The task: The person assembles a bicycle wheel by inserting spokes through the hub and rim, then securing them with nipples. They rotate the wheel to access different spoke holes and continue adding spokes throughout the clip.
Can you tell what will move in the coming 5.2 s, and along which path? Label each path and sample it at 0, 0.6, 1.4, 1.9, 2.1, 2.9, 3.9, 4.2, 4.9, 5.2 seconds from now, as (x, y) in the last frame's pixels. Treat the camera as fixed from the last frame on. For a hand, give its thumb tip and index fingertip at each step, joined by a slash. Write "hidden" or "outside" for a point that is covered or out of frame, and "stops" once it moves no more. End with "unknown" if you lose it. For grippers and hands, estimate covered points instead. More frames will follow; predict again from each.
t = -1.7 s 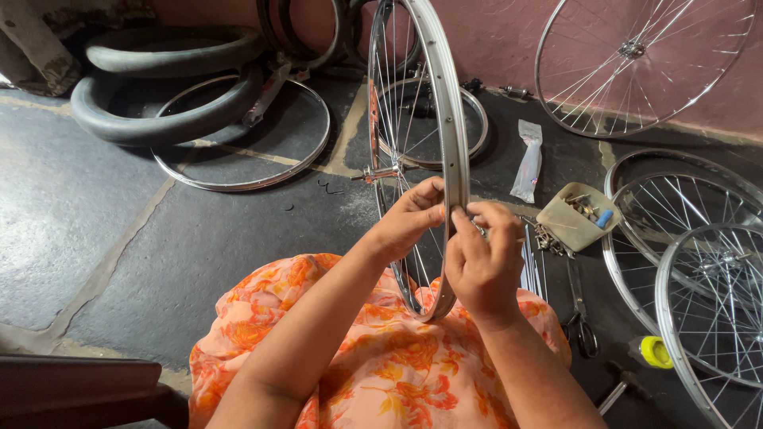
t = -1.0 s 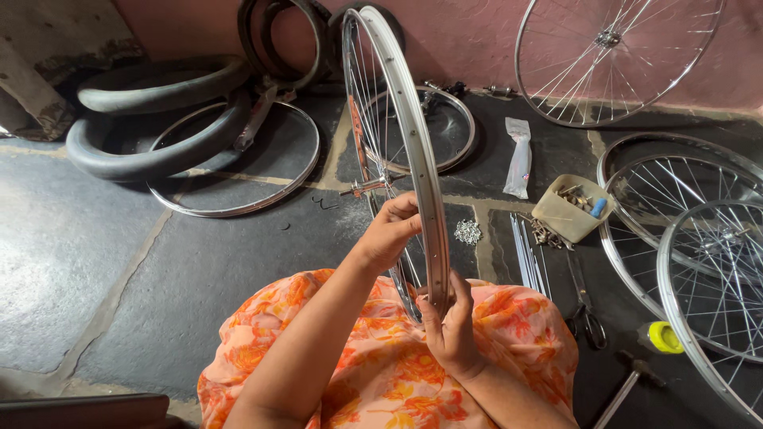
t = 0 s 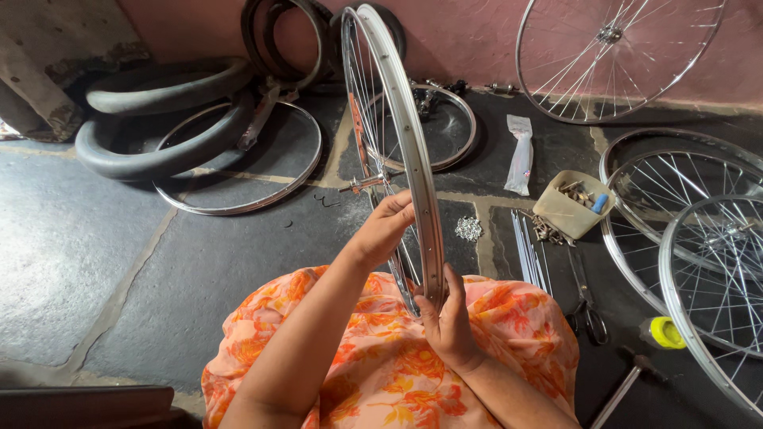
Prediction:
partly laced silver bicycle wheel: (392, 167) (396, 167) (400, 169) (401, 171) (399, 167) (368, 140) (345, 155) (346, 147) (375, 161) (371, 159)
left hand: (420, 209)/(433, 206) (424, 204)/(443, 198) (403, 167)/(410, 154) (416, 135)/(423, 130) (411, 134)/(421, 126) (318, 58)/(320, 12) (323, 66)/(307, 13) (334, 83)/(314, 21) (353, 105)/(336, 34) (337, 92)/(325, 28)
right hand: (421, 302)/(446, 267) (421, 304)/(445, 268) (424, 302)/(450, 266) (422, 304)/(447, 268) (422, 302)/(447, 266) (491, 249)/(520, 221) (411, 135)/(427, 134) (419, 166)/(416, 172) (432, 176)/(429, 180) (422, 171)/(418, 176)

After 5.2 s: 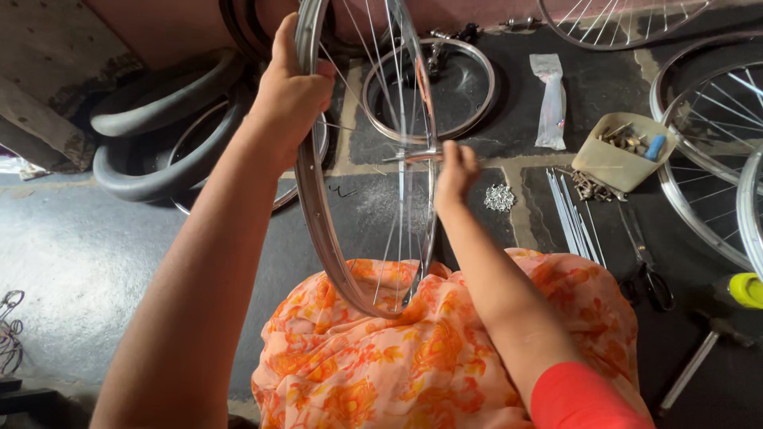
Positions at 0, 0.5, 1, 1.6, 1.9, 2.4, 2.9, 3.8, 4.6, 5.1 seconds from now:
partly laced silver bicycle wheel: (379, 145) (378, 151) (376, 149) (367, 155) (368, 155) (390, 147) (372, 152) (373, 150) (360, 161) (340, 169)
thin steel spoke: hidden hidden hidden hidden hidden (576, 229) (584, 225) (582, 163) (411, 169) (316, 192)
left hand: (325, 82)/(297, 7) (334, 99)/(308, 16) (340, 101)/(309, 15) (327, 114)/(294, 25) (322, 126)/(292, 36) (340, 126)/(329, 31) (326, 137)/(301, 42) (332, 108)/(306, 19) (303, 177)/(306, 168) (273, 196)/(273, 191)
right hand: (439, 144)/(435, 151) (439, 143)/(436, 150) (436, 145)/(433, 150) (477, 161)/(476, 160) (574, 244)/(590, 233) (573, 253)/(586, 252) (574, 251)/(592, 247) (587, 151)/(595, 148) (414, 174)/(419, 175) (403, 186)/(414, 170)

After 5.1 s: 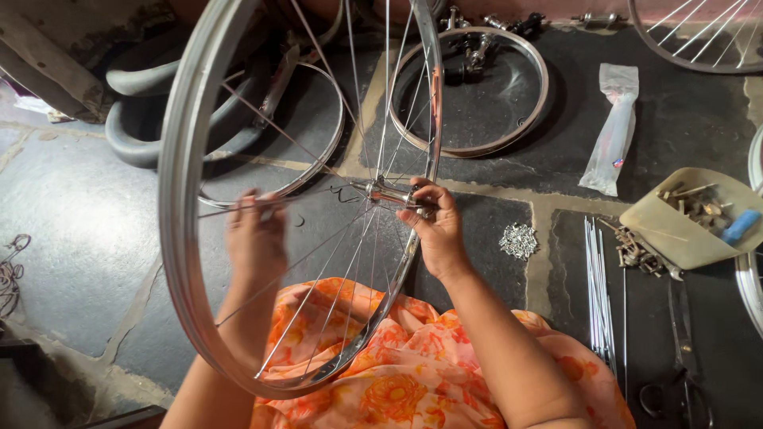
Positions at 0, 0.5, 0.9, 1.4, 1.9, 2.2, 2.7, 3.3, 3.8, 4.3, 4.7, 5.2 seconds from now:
partly laced silver bicycle wheel: (328, 185) (315, 185) (316, 185) (313, 186) (313, 184) (312, 182) (310, 185) (305, 186) stops
thin steel spoke: (304, 200) (267, 211) (288, 215) (305, 213) (322, 210) (321, 209) (324, 208) (319, 213) (310, 206) (317, 207) (327, 209) (299, 190)
left hand: (251, 200)/(255, 193) (195, 216)/(199, 212) (220, 219)/(223, 214) (244, 211)/(247, 207) (265, 205)/(269, 203) (267, 203)/(272, 200) (268, 205)/(273, 198) (264, 210)/(269, 203) (255, 198)/(259, 189) (265, 200)/(271, 193) (274, 201)/(280, 196) (260, 174)/(264, 163)

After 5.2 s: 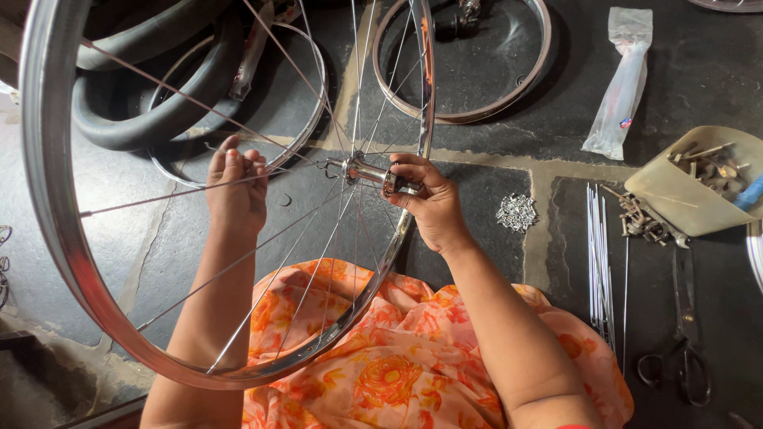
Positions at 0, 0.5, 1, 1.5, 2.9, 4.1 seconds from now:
partly laced silver bicycle wheel: (277, 164) (271, 166) (273, 165) (273, 166) (307, 171) (309, 174)
thin steel spoke: (280, 168) (296, 185) (298, 181) (294, 179) (293, 174) (316, 174)
left hand: (235, 153)/(239, 140) (243, 176)/(247, 168) (237, 173)/(242, 167) (236, 170)/(242, 164) (302, 173)/(304, 173) (333, 173)/(336, 174)
right hand: (389, 199)/(393, 171) (406, 182)/(393, 170) (403, 183)/(393, 168) (405, 183)/(395, 169) (417, 179)/(406, 167) (413, 198)/(405, 168)

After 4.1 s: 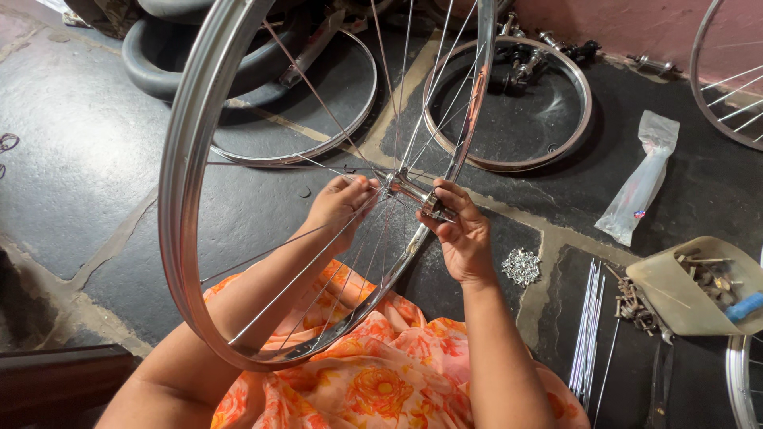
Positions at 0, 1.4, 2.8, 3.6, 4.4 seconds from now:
partly laced silver bicycle wheel: (351, 174) (378, 201) (371, 204) (370, 200) (379, 166)
thin steel spoke: (348, 176) (501, 247) (497, 258) (527, 261) (459, 298)
left hand: (365, 180)/(366, 182) (266, 283)/(271, 171) (276, 274)/(279, 166) (274, 272)/(277, 163) (241, 198)/(225, 107)
right hand: (440, 225)/(440, 195) (522, 262)/(528, 260) (534, 287)/(540, 288) (589, 300)/(589, 304) (579, 324)/(585, 327)

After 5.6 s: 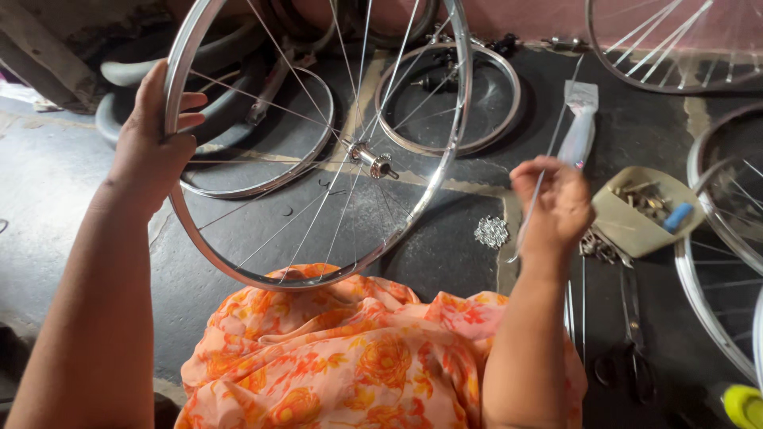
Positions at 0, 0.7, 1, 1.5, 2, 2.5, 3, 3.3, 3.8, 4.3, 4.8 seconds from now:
partly laced silver bicycle wheel: (331, 133) (328, 136) (325, 137) (325, 138) (326, 138) (327, 139) (327, 137) (326, 139) (333, 140) (350, 142) (340, 132)
thin steel spoke: (547, 161) (472, 188) (471, 189) (475, 186) (476, 184) (462, 189) (448, 195) (420, 204) (394, 178) (400, 167) (397, 169)
left hand: (182, 146)/(164, 61) (167, 151)/(142, 63) (167, 155)/(142, 66) (170, 159)/(143, 70) (169, 159)/(140, 72) (169, 159)/(143, 72) (170, 155)/(144, 68) (171, 160)/(143, 74) (189, 187)/(156, 108) (215, 217)/(187, 150) (214, 212)/(181, 150)
right hand: (528, 179)/(537, 165) (489, 186)/(470, 187) (484, 186)/(465, 186) (491, 185)/(473, 184) (496, 184)/(479, 183) unknown

